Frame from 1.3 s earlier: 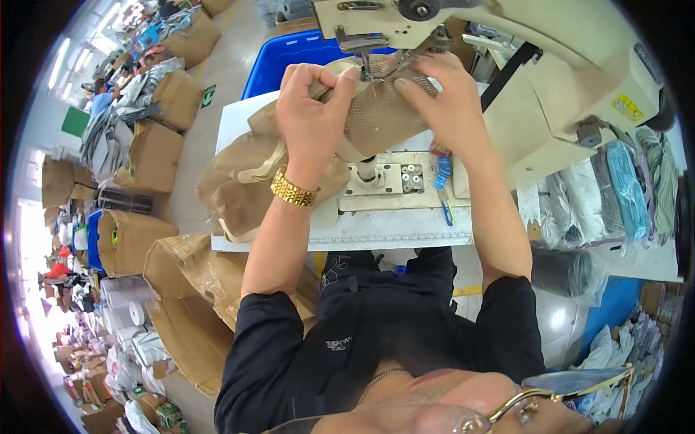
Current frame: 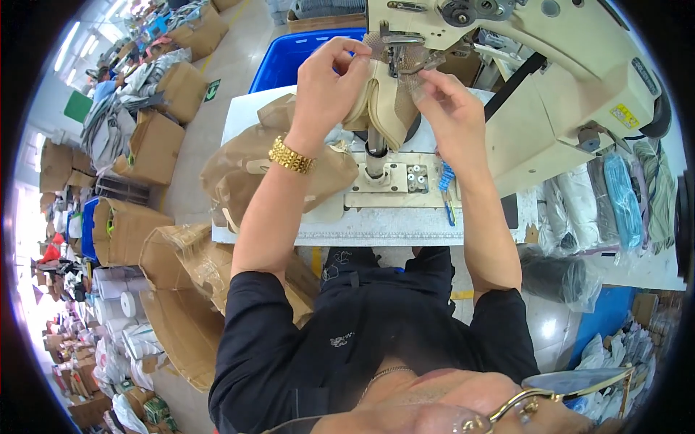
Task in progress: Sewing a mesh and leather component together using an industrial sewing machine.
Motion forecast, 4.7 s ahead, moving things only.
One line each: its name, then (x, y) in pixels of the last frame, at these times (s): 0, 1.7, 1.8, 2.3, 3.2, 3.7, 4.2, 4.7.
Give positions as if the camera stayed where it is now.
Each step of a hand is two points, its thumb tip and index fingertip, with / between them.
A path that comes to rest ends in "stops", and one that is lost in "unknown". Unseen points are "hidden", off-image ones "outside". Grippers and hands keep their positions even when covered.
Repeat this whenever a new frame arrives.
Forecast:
tan mesh pouch with beige leather trim: (386, 95) (382, 109) (383, 112) (383, 117) (376, 133) (380, 138) stops
left hand: (369, 59)/(359, 43) (339, 60)/(330, 57) (377, 76)/(374, 67) (367, 79)/(363, 72) (373, 98)/(376, 73) (379, 104)/(377, 78) (380, 105)/(378, 78) (395, 118)/(381, 79)

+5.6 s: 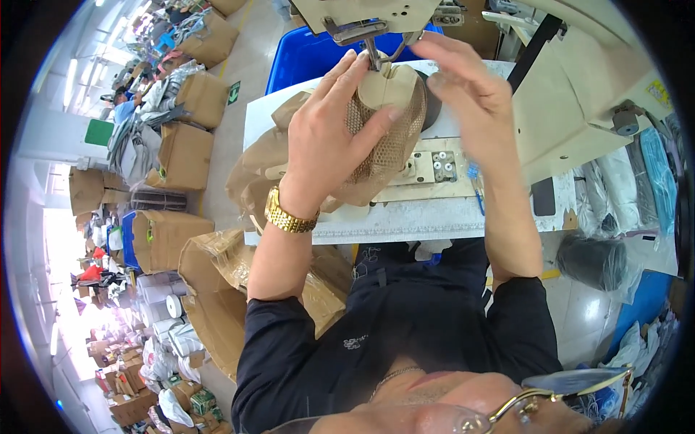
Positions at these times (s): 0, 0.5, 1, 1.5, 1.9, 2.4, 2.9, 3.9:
tan mesh pouch with beige leather trim: (386, 130) (383, 130) (377, 129) (381, 128) (376, 128) (383, 134) (384, 119) (373, 120)
left hand: (393, 111)/(362, 59) (390, 109)/(362, 60) (385, 103)/(365, 61) (390, 97)/(373, 60) (379, 104)/(367, 64) (368, 115)/(373, 90) (366, 117)/(374, 100) (364, 92)/(357, 79)
right hand: (432, 83)/(419, 49) (553, 122)/(547, 86) unknown

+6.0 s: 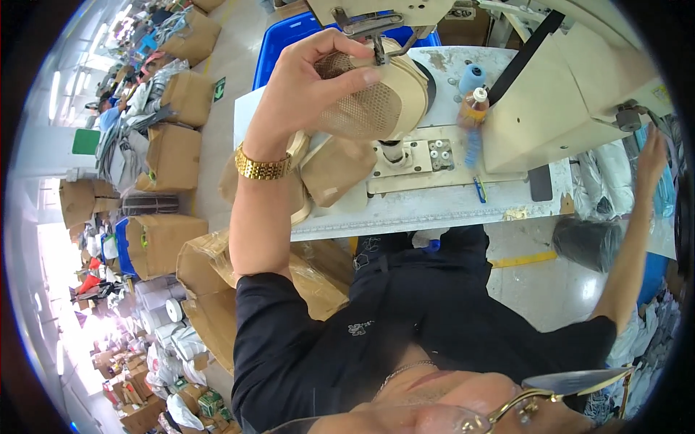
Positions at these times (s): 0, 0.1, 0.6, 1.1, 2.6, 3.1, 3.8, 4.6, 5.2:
tan mesh pouch with beige leather trim: (378, 100) (381, 98) (383, 85) (382, 88) (371, 81) (373, 81) (368, 86) (365, 97) (365, 139)
left hand: (385, 73)/(376, 56) (378, 75)/(368, 59) (374, 76)/(365, 66) (372, 88)/(369, 67) (374, 80)/(365, 58) (371, 73)/(360, 58) (372, 66)/(356, 63) (369, 83)/(368, 71) (362, 85)/(368, 59)

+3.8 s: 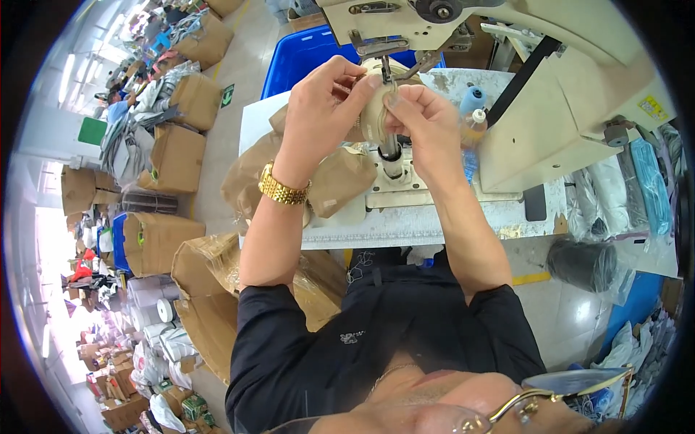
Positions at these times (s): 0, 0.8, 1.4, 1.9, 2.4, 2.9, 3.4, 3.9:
tan mesh pouch with beige leather trim: (372, 100) (369, 110) (367, 149) (368, 148) (354, 122) (352, 120) (363, 149) (366, 147)
left hand: (378, 81)/(363, 78) (374, 96)/(374, 85) (368, 98)/(374, 74) (364, 98)/(372, 76) (386, 146)/(369, 148) (384, 153)/(378, 150) (375, 120)/(378, 97) (375, 115)/(380, 91)
right hand: (391, 96)/(388, 99) (376, 147)/(377, 115) (392, 165)/(383, 134) (382, 152)/(372, 134) (388, 164)/(382, 128) (390, 170)/(382, 138) (383, 186)/(377, 141) (384, 184)/(377, 137)

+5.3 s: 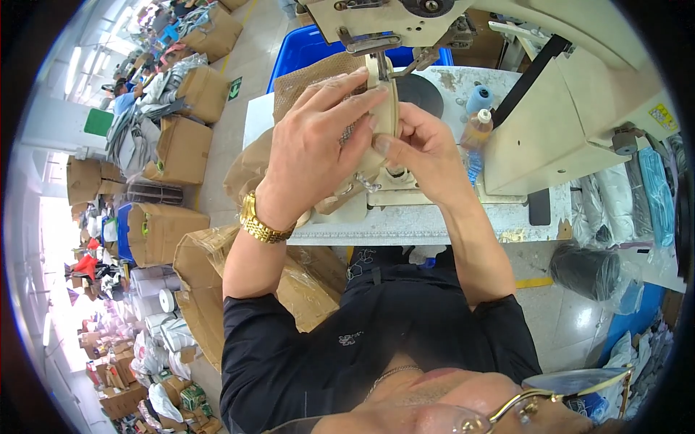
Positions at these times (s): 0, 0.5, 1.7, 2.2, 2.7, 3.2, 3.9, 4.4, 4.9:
tan mesh pouch with beige leather trim: (353, 117) (352, 114) (351, 125) (352, 132) (358, 138) (388, 146) (395, 150) (383, 148) (388, 140)
left hand: (368, 120)/(383, 92) (366, 115)/(379, 94) (360, 93)/(367, 72) (362, 90)/(368, 70) (372, 86)/(368, 71) (395, 105)/(371, 76) (413, 130)/(371, 80) (404, 123)/(370, 69) (403, 127)/(373, 68)
right hand: (378, 142)/(370, 113) (376, 121)/(371, 119) (383, 100)/(374, 107) (385, 93)/(384, 106) (391, 86)/(389, 94) (410, 69)/(399, 78) (410, 76)/(396, 83) (409, 70)/(396, 83) (410, 73)/(403, 76)

